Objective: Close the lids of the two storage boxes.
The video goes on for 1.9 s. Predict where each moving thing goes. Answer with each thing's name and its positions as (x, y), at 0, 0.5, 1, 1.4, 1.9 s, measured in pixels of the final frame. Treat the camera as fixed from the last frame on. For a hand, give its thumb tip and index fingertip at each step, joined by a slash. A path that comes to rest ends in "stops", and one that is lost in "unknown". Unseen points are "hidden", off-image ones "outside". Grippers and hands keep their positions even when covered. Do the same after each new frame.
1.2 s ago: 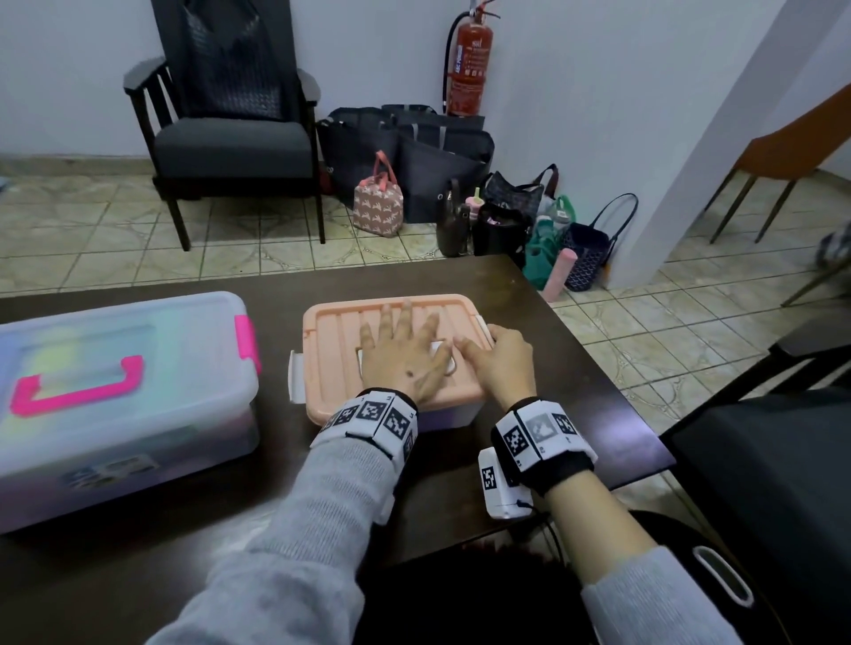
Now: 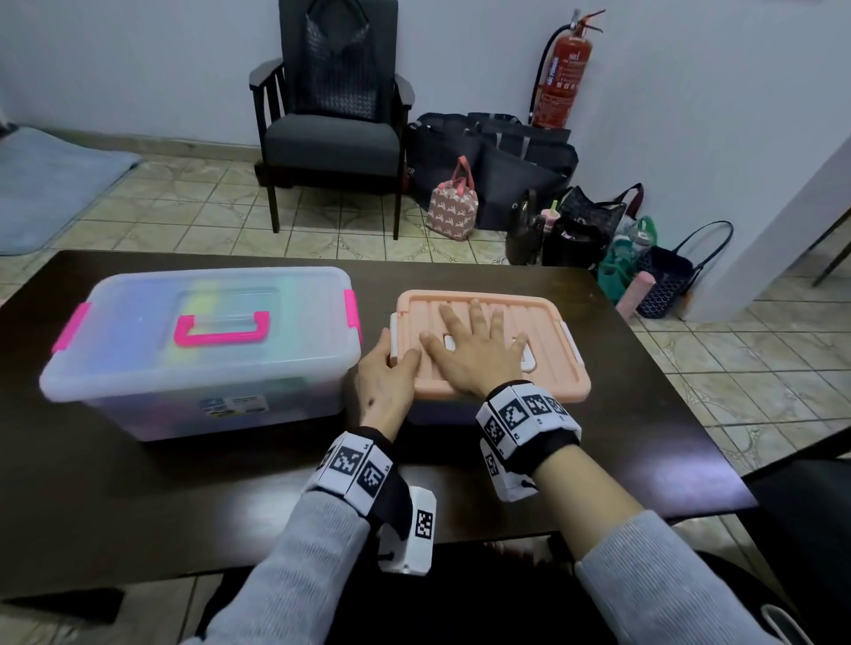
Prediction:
small storage box with peach lid: (488, 352) (491, 353) (473, 341) (455, 300) (449, 268)
large clear storage box with pink handle: (217, 346) (217, 346) (224, 337) (251, 295) (267, 260)
left hand: (419, 345)/(415, 331) (408, 317)/(408, 299) (306, 311)/(271, 280) (323, 267)/(290, 243) (330, 232)/(301, 212)
right hand: (425, 333)/(443, 303) (441, 327)/(469, 296) (416, 321)/(454, 297) (402, 279)/(437, 262) (398, 248)/(432, 235)

